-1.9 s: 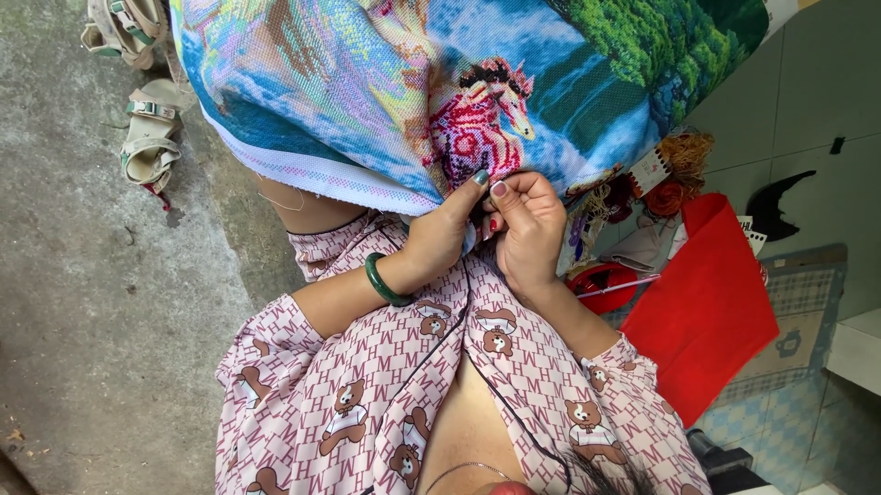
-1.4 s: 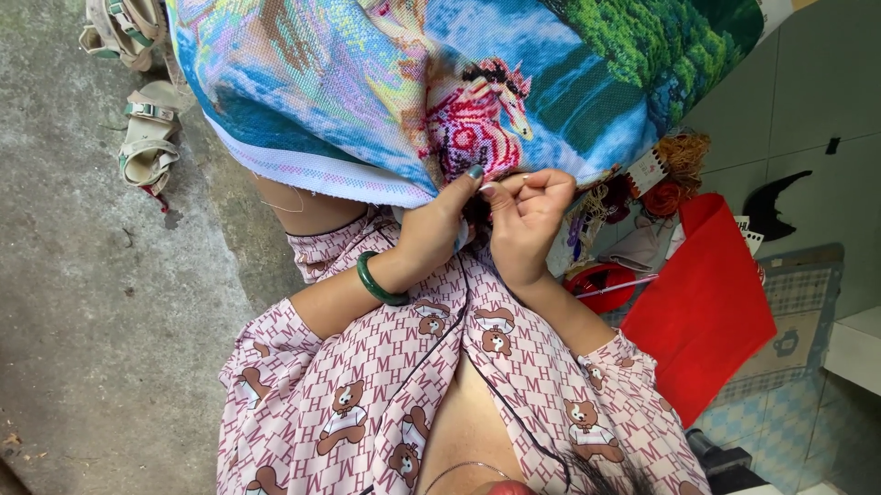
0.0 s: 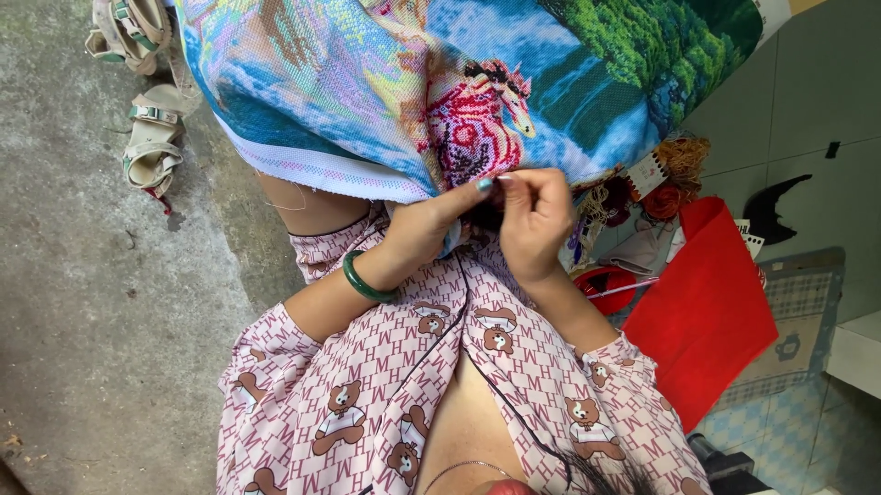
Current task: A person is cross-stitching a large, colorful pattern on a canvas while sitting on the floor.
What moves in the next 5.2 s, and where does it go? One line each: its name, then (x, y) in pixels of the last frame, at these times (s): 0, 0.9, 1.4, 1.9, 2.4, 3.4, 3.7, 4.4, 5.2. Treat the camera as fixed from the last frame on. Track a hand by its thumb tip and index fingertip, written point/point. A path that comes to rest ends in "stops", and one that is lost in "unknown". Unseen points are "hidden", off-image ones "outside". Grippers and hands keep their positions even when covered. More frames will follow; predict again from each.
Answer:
needle with dark thread: (500, 177) (677, 45) (630, 61) (476, 176) (474, 176) (469, 176) (474, 175) stops
left hand: (482, 189)/(471, 208) (449, 187)/(415, 209) (455, 182)/(439, 177) (473, 177)/(457, 147) (482, 167)/(456, 142) (496, 180)/(464, 143) (486, 171)/(455, 144) (479, 177)/(457, 153) (480, 174)/(448, 173)
right hand: (510, 172)/(518, 176) (692, 41)/(673, 50) (642, 58)/(633, 67) (502, 169)/(488, 180) (502, 169)/(490, 183) (487, 160)/(489, 178) (480, 152)/(486, 170) (478, 159)/(483, 169) (475, 162)/(478, 160)

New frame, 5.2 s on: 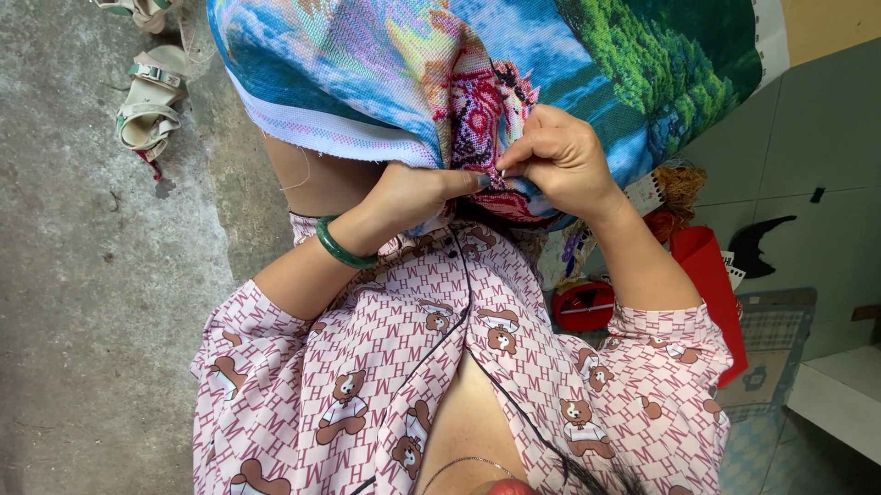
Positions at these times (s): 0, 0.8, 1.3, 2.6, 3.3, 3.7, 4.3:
needle with dark thread: (497, 172) (424, 320) (410, 302) (574, 225) (512, 172) (507, 168) (504, 168)
left hand: (500, 177)/(464, 173) (499, 124)/(471, 128) (525, 160)/(483, 154) (499, 137)/(478, 141) (496, 178)/(472, 159) (513, 159)/(488, 152) (525, 151)/(492, 152)
right hand: (495, 164)/(499, 163) (416, 314)/(410, 322) (404, 300)/(400, 306) (599, 212)/(599, 221) (547, 164)/(526, 174) (529, 169)/(514, 170) (529, 165)/(513, 169)

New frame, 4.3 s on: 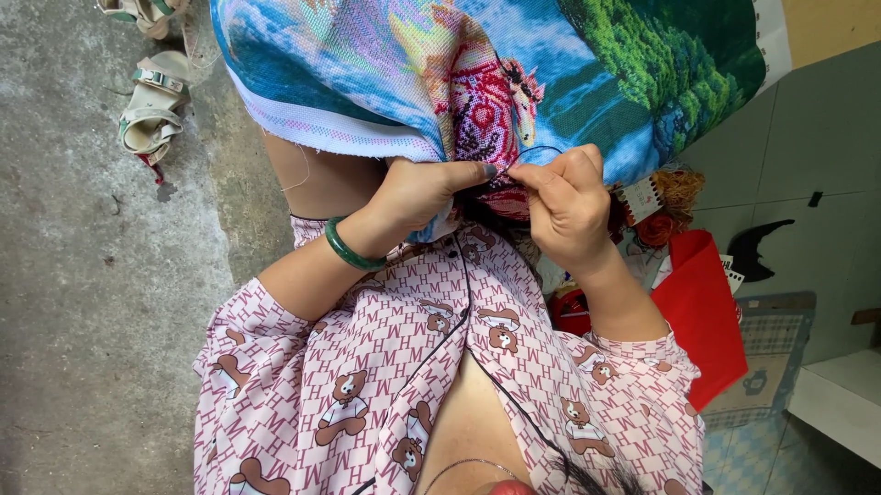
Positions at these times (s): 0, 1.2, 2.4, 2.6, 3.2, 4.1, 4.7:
needle with dark thread: (505, 172) (507, 172) (510, 171) (502, 170) (366, 337) (571, 160) (506, 172)
left hand: (526, 156)/(493, 156) (519, 164)/(492, 155) (509, 149)/(475, 147) (499, 151)/(467, 146) (498, 146)/(474, 142) (482, 148)/(466, 142) (477, 149)/(463, 141)
right hand: (529, 170)/(514, 173) (531, 164)/(513, 173) (511, 189)/(519, 172) (500, 177)/(489, 178) (365, 336)/(360, 344) (596, 147)/(577, 164) (531, 169)/(515, 178)

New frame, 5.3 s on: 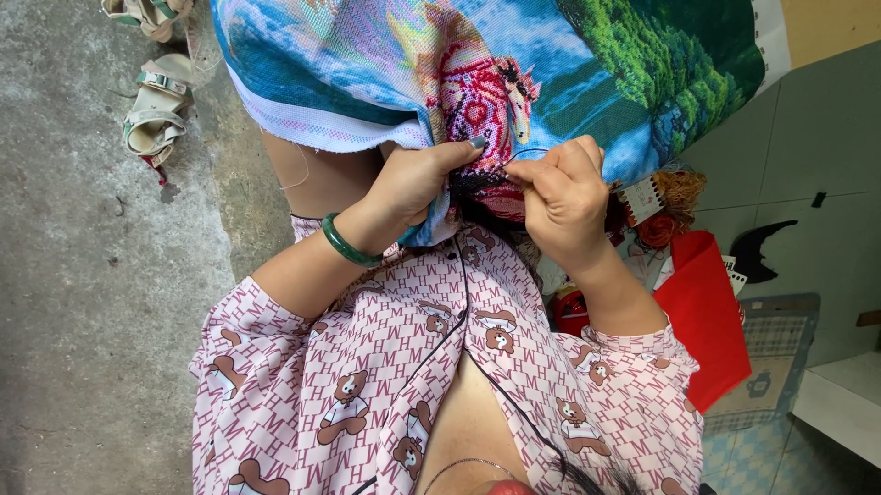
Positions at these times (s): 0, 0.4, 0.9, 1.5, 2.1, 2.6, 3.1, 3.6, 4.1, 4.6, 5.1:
needle with dark thread: (502, 168) (503, 170) (499, 174) (498, 174) (513, 172) (515, 169) (512, 169) (495, 170) (369, 336) (368, 339) (380, 321)
left hand: (480, 149)/(464, 142) (478, 151)/(465, 141) (478, 156)/(471, 147) (480, 153)/(473, 146) (486, 153)/(479, 149) (491, 150)/(480, 146) (498, 144)/(482, 145) (486, 147)/(471, 144) (486, 146)/(469, 141) (528, 181)/(480, 170) (543, 150)/(488, 151)
right hand: (515, 164)/(511, 174) (513, 163)/(510, 176) (517, 166)/(509, 180) (517, 169)/(506, 182) (517, 168)/(540, 150) (516, 181)/(528, 164) (509, 186)/(527, 168) (487, 177)/(481, 176) (384, 339)/(366, 342) (367, 338)/(363, 344) (379, 318)/(371, 325)

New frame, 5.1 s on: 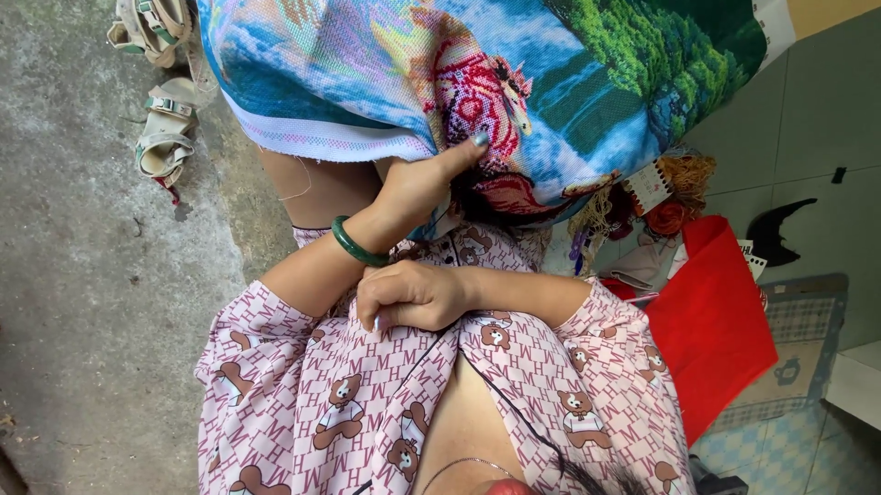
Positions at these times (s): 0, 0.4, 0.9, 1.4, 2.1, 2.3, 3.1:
needle with dark thread: (374, 327) (433, 252) (492, 177) (494, 174) (491, 168) stops
left hand: (523, 147)/(475, 152) (490, 136)/(463, 129) (510, 177)/(469, 142) (511, 165)/(476, 144) (493, 165)/(470, 151) (491, 165)/(469, 154) (475, 169)/(461, 163)
right hand: (372, 325)/(366, 332) (444, 253)/(433, 246) (495, 181)/(509, 153) (494, 183)/(508, 156) (497, 171)/(496, 163) (496, 171)/(495, 164) (496, 164)/(495, 161)

